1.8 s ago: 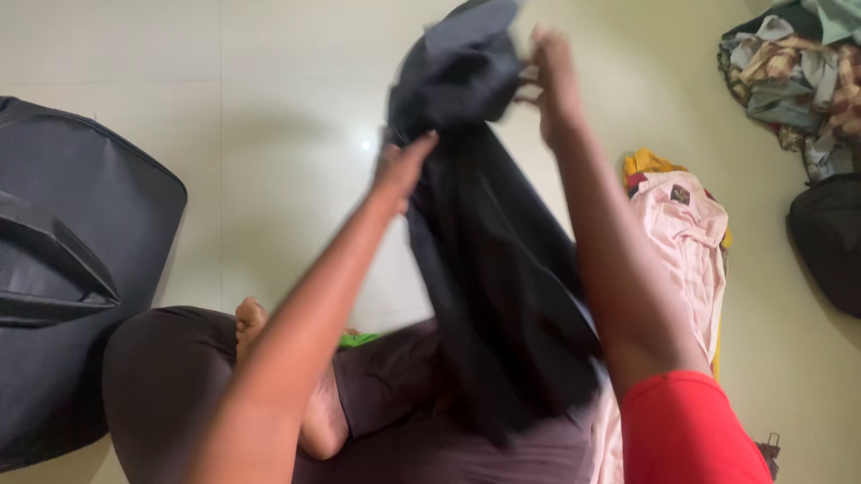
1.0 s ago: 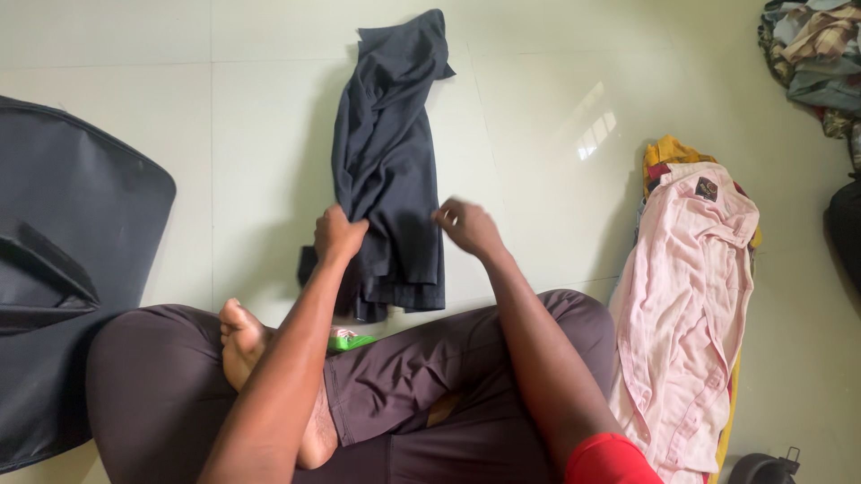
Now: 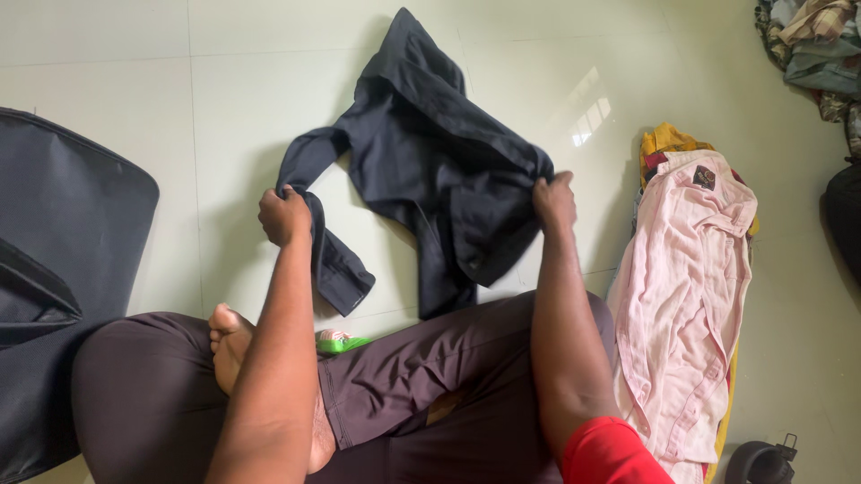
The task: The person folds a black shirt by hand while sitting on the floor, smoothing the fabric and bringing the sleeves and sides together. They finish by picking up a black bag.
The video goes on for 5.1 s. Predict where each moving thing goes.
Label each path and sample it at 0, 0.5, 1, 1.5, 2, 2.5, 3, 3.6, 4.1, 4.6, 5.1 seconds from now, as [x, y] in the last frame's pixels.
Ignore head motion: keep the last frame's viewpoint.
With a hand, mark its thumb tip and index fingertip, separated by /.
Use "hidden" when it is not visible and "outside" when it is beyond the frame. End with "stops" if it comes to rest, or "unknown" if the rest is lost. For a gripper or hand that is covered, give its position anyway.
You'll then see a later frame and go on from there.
black button-up shirt: [424, 161] [422, 160] [376, 161] [363, 172] [367, 168] [375, 168] [365, 169] [380, 170] [389, 153] [393, 184] [418, 185]
left hand: [290, 185]/[280, 191] [404, 223]/[397, 190] [333, 190]/[305, 168] [293, 193]/[285, 182] [389, 208]/[380, 207] [345, 182]/[351, 196] [293, 157]/[297, 155] [401, 219]/[396, 207] [406, 182]/[390, 171] [388, 105]/[379, 112] [472, 15]/[469, 21]
right hand: [543, 177]/[557, 174] [488, 205]/[495, 189] [563, 174]/[562, 171] [423, 265]/[405, 259] [453, 205]/[458, 205] [500, 183]/[503, 179] [444, 221]/[450, 204] [540, 162]/[532, 174] [421, 214]/[416, 202] [408, 318]/[409, 309] [469, 173]/[479, 162]

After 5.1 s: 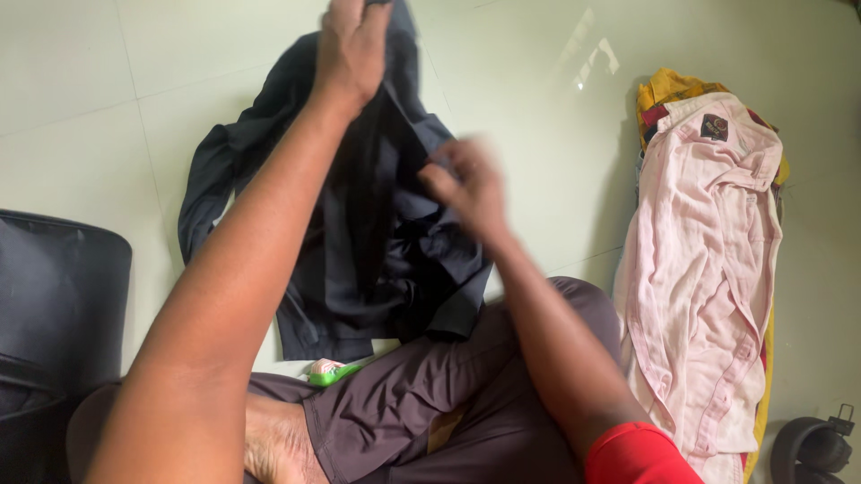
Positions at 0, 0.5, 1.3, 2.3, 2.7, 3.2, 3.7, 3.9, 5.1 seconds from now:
black button-up shirt: [374, 195] [362, 204] [349, 270] [370, 139] [397, 130] [385, 137] [365, 148] [368, 144] [384, 155]
left hand: outside/[393, 3] [356, 43]/[370, 68] [244, 264]/[283, 210] [252, 49]/[190, 5] [376, 225]/[345, 200] [340, 194]/[353, 194] [287, 197]/[257, 195] [329, 195]/[277, 171] [310, 208]/[314, 206]
right hand: [427, 172]/[438, 157] [429, 273]/[409, 264] [423, 285]/[399, 254] [437, 194]/[459, 172] [418, 211]/[449, 166] [425, 172]/[415, 166] [517, 152]/[521, 144] [401, 213]/[424, 196] [490, 155]/[494, 137]

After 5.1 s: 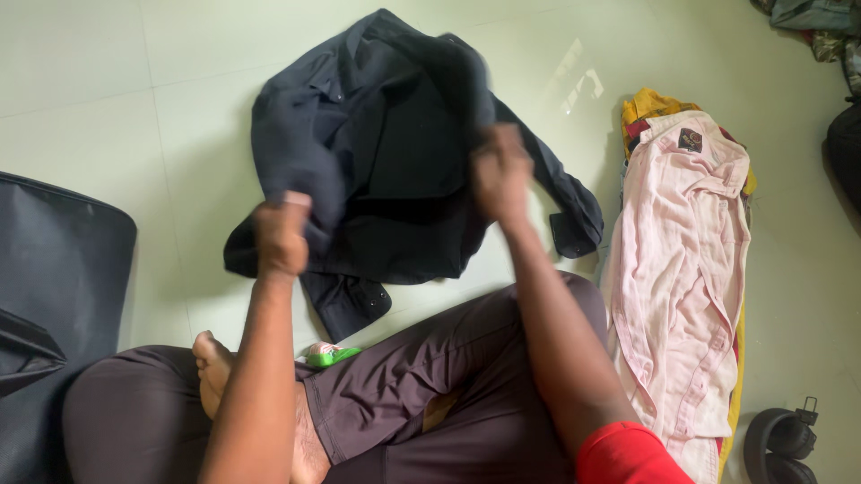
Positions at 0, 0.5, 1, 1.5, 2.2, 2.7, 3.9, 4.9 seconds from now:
black button-up shirt: [377, 159] [379, 162] [363, 148] [366, 147] [399, 144] [386, 156] [373, 176] [379, 185]
left hand: [303, 207]/[307, 207] [333, 181]/[327, 165] [333, 129]/[311, 104] [284, 188]/[253, 174] [288, 239]/[294, 241] [379, 244]/[367, 231] [377, 267]/[372, 257] [380, 254]/[383, 259]
right hand: [478, 161]/[482, 145] [472, 173]/[485, 157] [449, 136]/[460, 110] [461, 252]/[439, 223] [524, 212]/[530, 220] [448, 212]/[478, 200] [417, 257]/[415, 253] [395, 269]/[390, 261]

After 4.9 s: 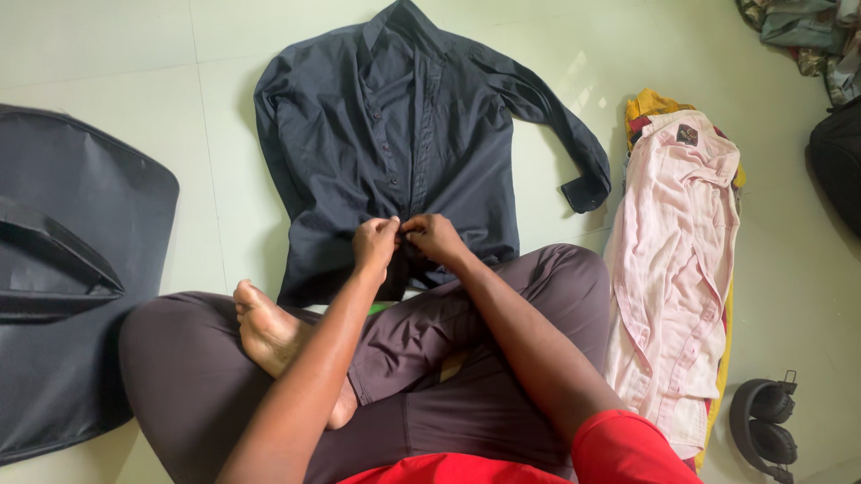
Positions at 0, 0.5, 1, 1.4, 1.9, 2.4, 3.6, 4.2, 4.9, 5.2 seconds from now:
right hand: [409, 234]/[405, 228] [410, 223]/[410, 227] [413, 229]/[420, 213] [414, 223]/[422, 212] [411, 228]/[417, 216] [412, 222]/[419, 213] [410, 226]/[415, 214] [406, 232]/[408, 221] stops

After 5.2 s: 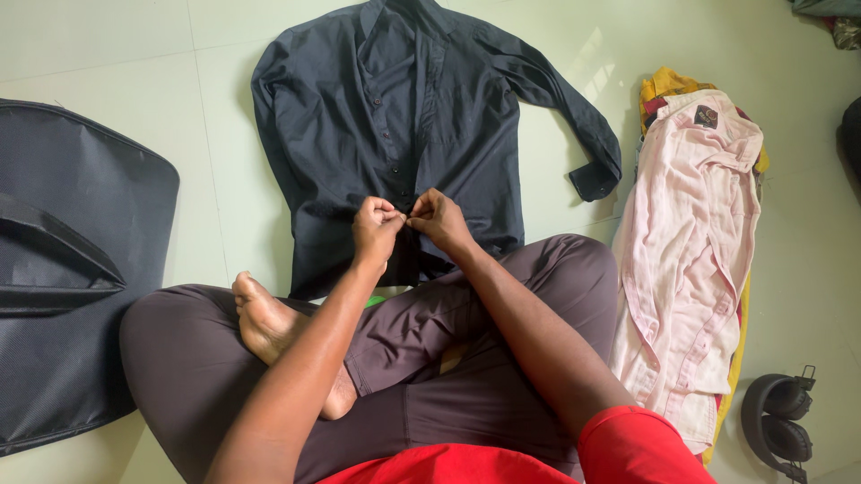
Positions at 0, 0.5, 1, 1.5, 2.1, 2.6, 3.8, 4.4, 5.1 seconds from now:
left hand: [404, 214]/[393, 206] [398, 223]/[396, 220] [395, 196]/[390, 193] [395, 206]/[391, 201] [399, 202]/[395, 198] [393, 196]/[391, 196] [396, 194]/[394, 191] [398, 191]/[398, 194] [394, 198]/[384, 189]
right hand: [410, 220]/[417, 211] [407, 240]/[418, 228] [405, 194]/[421, 183] [404, 201]/[411, 196] [413, 195]/[407, 199] [412, 191]/[413, 185] [408, 192]/[410, 185] [405, 192]/[408, 183] [413, 193]/[414, 180]

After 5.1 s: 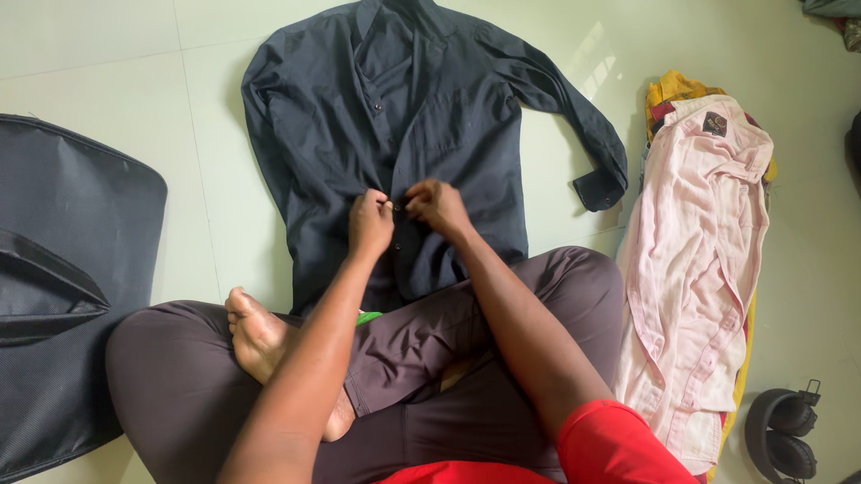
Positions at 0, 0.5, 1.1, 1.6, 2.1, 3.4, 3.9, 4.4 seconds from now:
black button-up shirt: [398, 145] [391, 155] [385, 158] stops
left hand: [394, 205]/[384, 196] [403, 232]/[380, 219] [386, 216]/[388, 210] [387, 198]/[381, 197] [377, 198]/[374, 197] [391, 201]/[389, 196] [390, 204]/[388, 198] [385, 198]/[388, 200]
right hand: [413, 200]/[414, 186] [423, 216]/[439, 190] [407, 203]/[408, 193] [393, 199]/[394, 201] [404, 195]/[405, 180] [404, 193]/[415, 185] [400, 200]/[405, 189] [392, 204]/[398, 194]

